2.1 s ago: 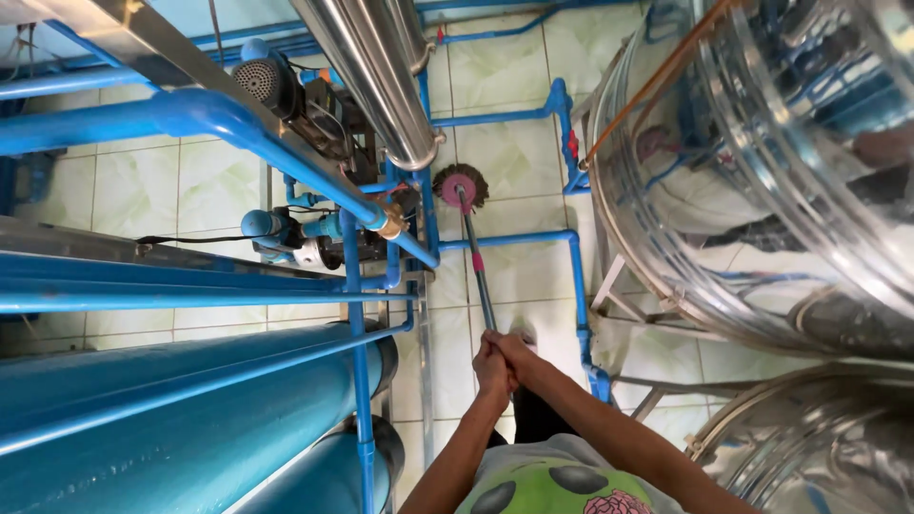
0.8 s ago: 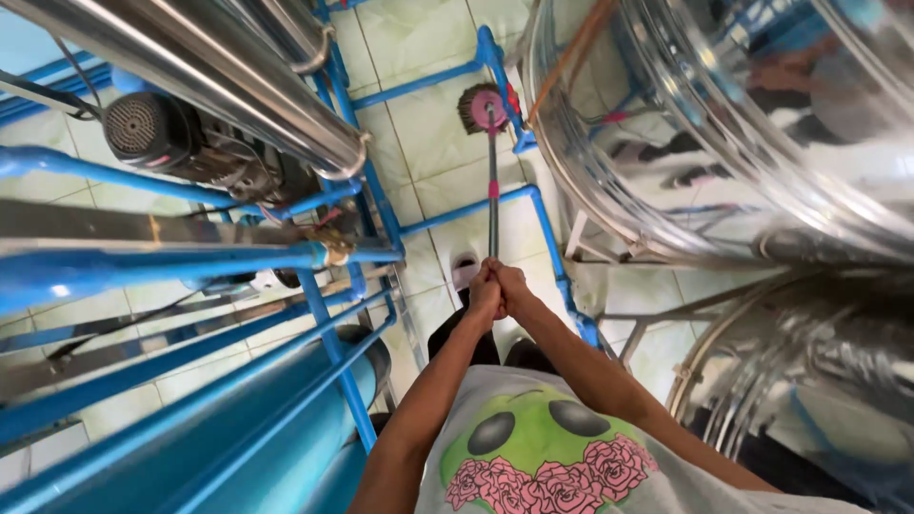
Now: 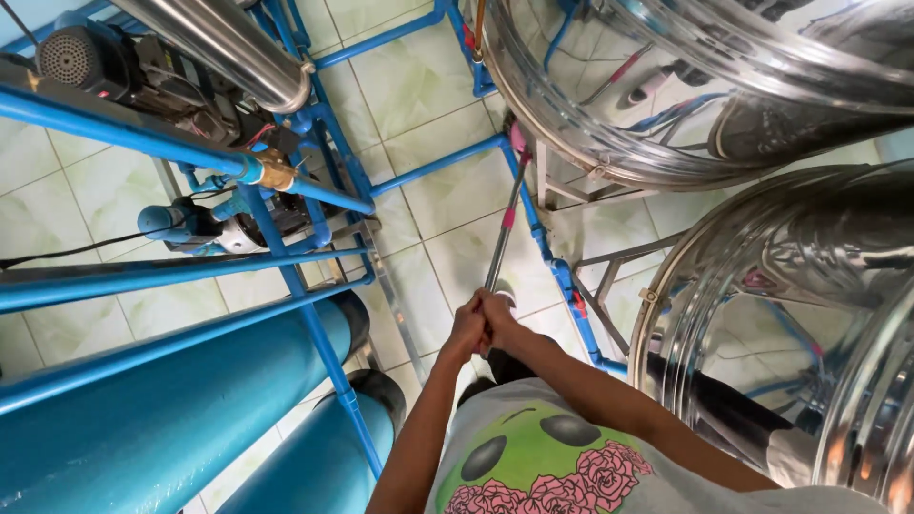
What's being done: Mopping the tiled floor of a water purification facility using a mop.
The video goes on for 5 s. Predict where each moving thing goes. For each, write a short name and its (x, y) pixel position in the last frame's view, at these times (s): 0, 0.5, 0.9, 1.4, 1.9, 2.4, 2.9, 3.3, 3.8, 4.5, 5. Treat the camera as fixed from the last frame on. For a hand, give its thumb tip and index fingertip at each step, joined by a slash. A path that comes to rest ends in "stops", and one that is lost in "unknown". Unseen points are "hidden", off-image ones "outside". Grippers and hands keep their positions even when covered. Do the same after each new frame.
pink spin mop with metal handle: (508, 217) (482, 202) (419, 204) (415, 219) (377, 139) (383, 137) (444, 217) (443, 215) (370, 121) (441, 183) (485, 250)
left hand: (479, 312)/(486, 291) (460, 278)/(466, 272) (435, 290)/(438, 279) (457, 285)/(460, 279) (408, 200)/(413, 203) (426, 191)/(435, 211) (491, 255)/(503, 272) (493, 263)/(490, 282) (414, 166)/(415, 177) (484, 250)/(476, 242) (548, 315)/(528, 310)
right hand: (478, 290)/(477, 305) (453, 271)/(451, 284) (427, 284)/(426, 295) (459, 279)/(463, 299) (411, 195)/(414, 203) (428, 192)/(419, 198) (498, 266)/(496, 273) (491, 271)/(489, 278) (409, 176)/(403, 175) (475, 256)/(479, 262) (533, 335)/(540, 332)

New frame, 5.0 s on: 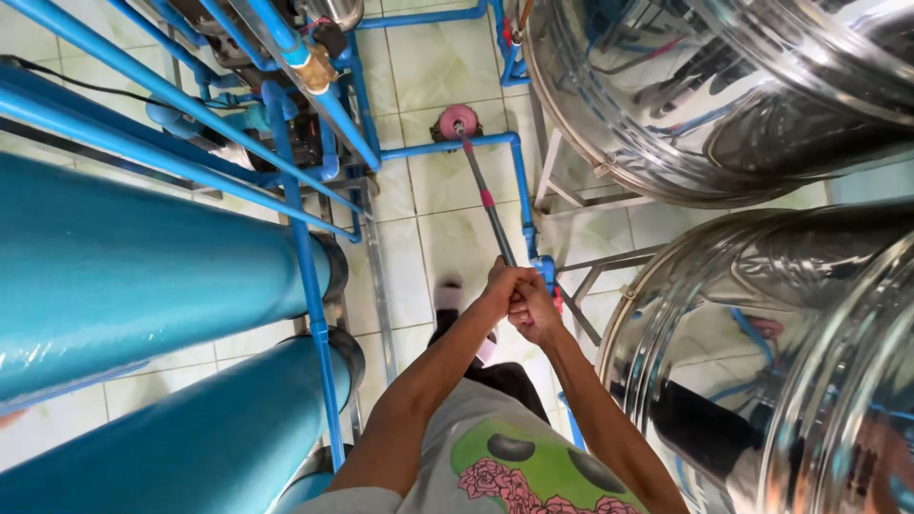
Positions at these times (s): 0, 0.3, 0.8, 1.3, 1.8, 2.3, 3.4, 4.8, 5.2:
pink spin mop with metal handle: (486, 196) (472, 174) (478, 234) (448, 230) (480, 258) (504, 250) (525, 275) (450, 273) (442, 306)
left hand: (532, 269)/(512, 265) (518, 252)/(502, 244) (551, 288)/(557, 300) (491, 280)/(499, 293) (518, 325)/(493, 309) (522, 326)/(515, 307) (545, 347)/(517, 322) (486, 331)/(472, 319) (480, 362)/(464, 336)
right hand: (514, 284)/(522, 281) (502, 265)/(510, 263) (553, 304)/(544, 292) (493, 305)/(492, 293) (526, 351)/(522, 335) (521, 350)/(520, 335) (545, 375)/(549, 382) (483, 358)/(486, 363) (477, 390)/(478, 398)

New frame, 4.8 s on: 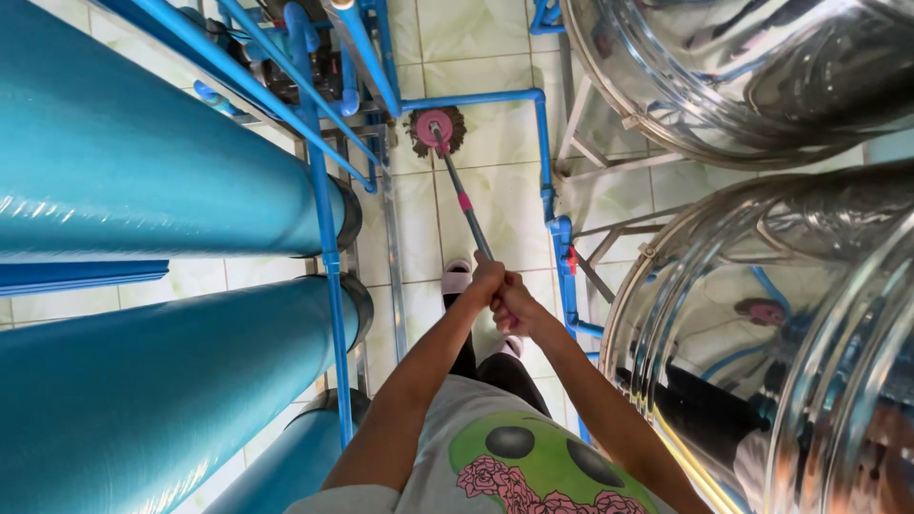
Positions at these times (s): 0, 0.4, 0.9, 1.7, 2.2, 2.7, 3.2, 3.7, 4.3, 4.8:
pink spin mop with metal handle: (464, 201) (454, 231) (449, 256) (449, 271) (466, 273) (476, 223) (525, 303) (541, 374) (503, 260) (489, 402)
left hand: (496, 266)/(483, 255) (488, 294)/(473, 269) (492, 297)/(481, 285) (485, 319)/(471, 298) (499, 339)/(479, 309) (501, 281)/(482, 255) (547, 370)/(526, 334) (567, 440)/(546, 403) (518, 313)/(508, 296) (533, 453)/(513, 431)
right hand: (492, 285)/(494, 291) (484, 314)/(484, 322) (496, 319)/(502, 323) (484, 344)/(484, 346) (496, 359)/(495, 363) (494, 301)/(495, 301) (544, 399)/(545, 395) (573, 476)/(570, 461) (520, 320)/(518, 341) (541, 492)/(532, 477)

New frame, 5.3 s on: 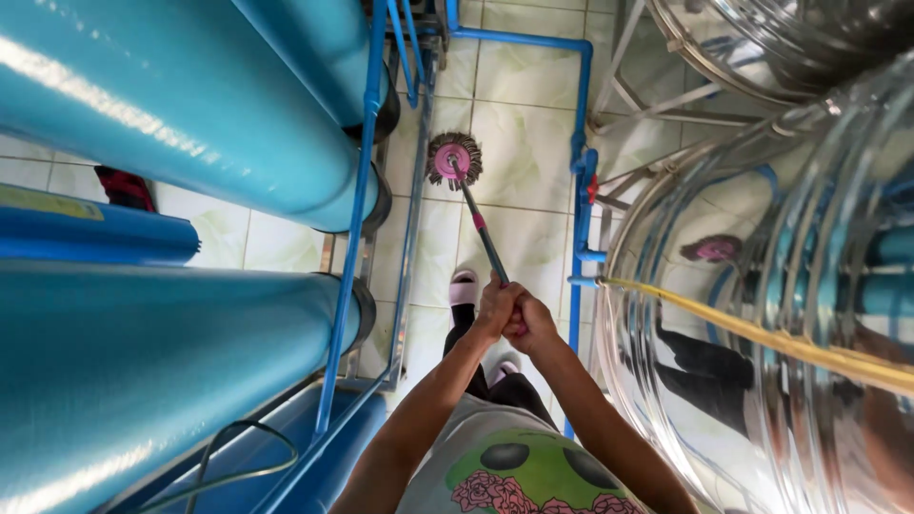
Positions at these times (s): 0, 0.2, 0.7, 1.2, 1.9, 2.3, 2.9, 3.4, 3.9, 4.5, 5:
pink spin mop with metal handle: (478, 220) (464, 175) (465, 206) (459, 234) (448, 113) (462, 132) (465, 66) (451, 121) (416, 207) (448, 112) (457, 62)
left hand: (515, 281)/(512, 279) (500, 231)/(497, 234) (497, 273)/(488, 260) (493, 294)/(496, 296) (471, 175)/(464, 167) (477, 214)/(465, 200) (488, 125)/(478, 121) (459, 189)/(457, 178) (412, 267)/(410, 269) (450, 178)/(457, 177) (459, 127)/(468, 126)
right hand: (513, 292)/(509, 292) (494, 239)/(494, 243) (497, 279)/(490, 273) (490, 304)/(488, 302) (470, 189)/(465, 182) (474, 217)/(469, 212) (486, 131)/(483, 136) (456, 193)/(450, 183) (414, 248)/(416, 252) (448, 179)/(448, 179) (459, 127)/(460, 124)

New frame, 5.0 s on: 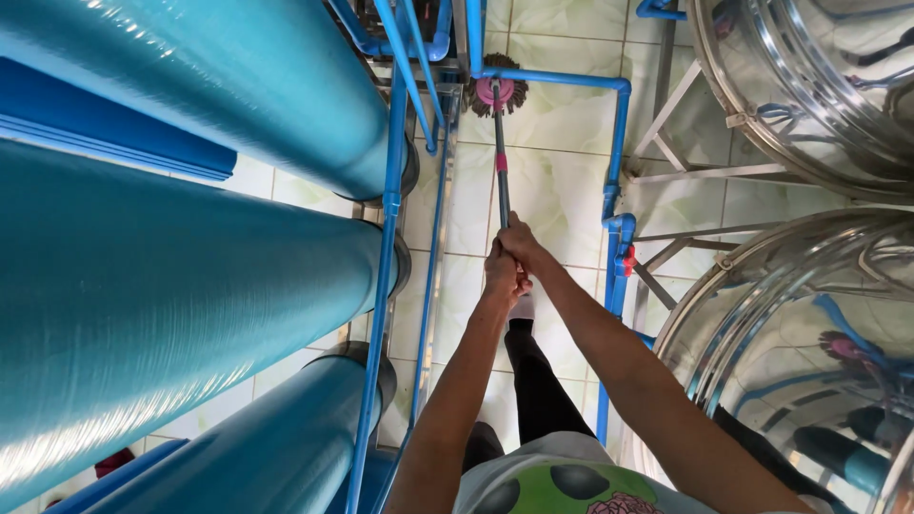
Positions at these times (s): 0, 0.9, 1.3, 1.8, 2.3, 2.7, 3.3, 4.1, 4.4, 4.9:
pink spin mop with metal handle: (501, 163) (475, 324) (497, 217) (506, 191) (486, 343) (521, 278) (585, 149) (549, 173) (484, 176) (465, 290)
left hand: (505, 245)/(515, 239) (488, 388)/(481, 393) (507, 300)/(498, 291) (515, 277)/(509, 269) (465, 430)/(459, 429) (521, 351)/(518, 356) (587, 233)/(582, 219) (516, 258)/(519, 252) (488, 273)/(487, 264) (466, 395)/(471, 392)
right hand: (503, 234)/(503, 228) (471, 352)/(457, 374) (490, 268)/(491, 267) (501, 249)/(499, 253) (458, 381)/(454, 394) (501, 312)/(505, 326) (572, 194)/(573, 194) (511, 235)/(532, 218) (474, 245)/(487, 223) (454, 355)/(464, 337)

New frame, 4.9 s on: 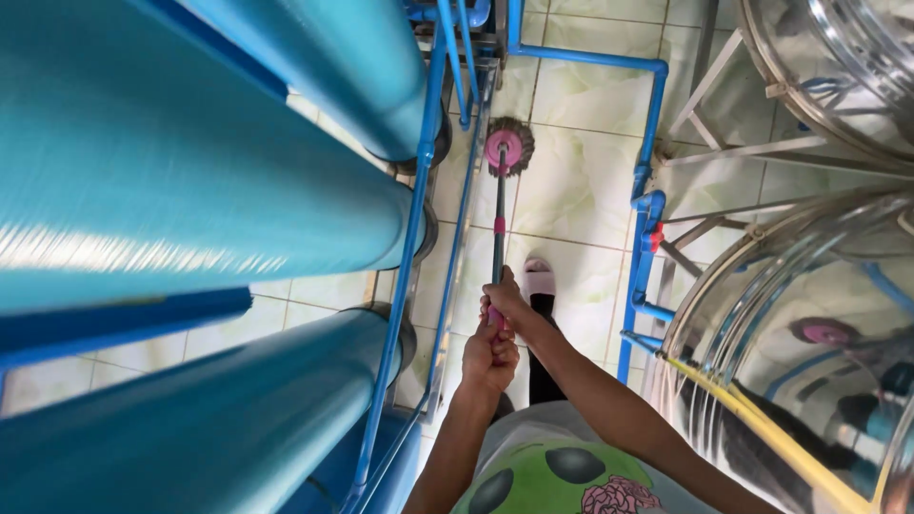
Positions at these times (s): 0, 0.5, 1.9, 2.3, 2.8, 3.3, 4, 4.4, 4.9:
pink spin mop with metal handle: (500, 224) (494, 298) (533, 509) (539, 426) (504, 228) (514, 278) (545, 365) (580, 274) (595, 335)
left hand: (494, 319)/(499, 317) (502, 383)/(495, 369) outside (570, 496)/(569, 492) (528, 289)/(516, 273) (535, 354)/(516, 321) (554, 424)/(539, 392) (585, 340)/(577, 321) (594, 411)/(584, 381)
right hand: (484, 288)/(495, 273) (486, 335)/(490, 333) outside (567, 500)/(561, 502) (526, 294)/(531, 299) (534, 359)/(531, 369) (546, 438)/(544, 448) (581, 349)/(578, 354) (585, 428)/(586, 416)

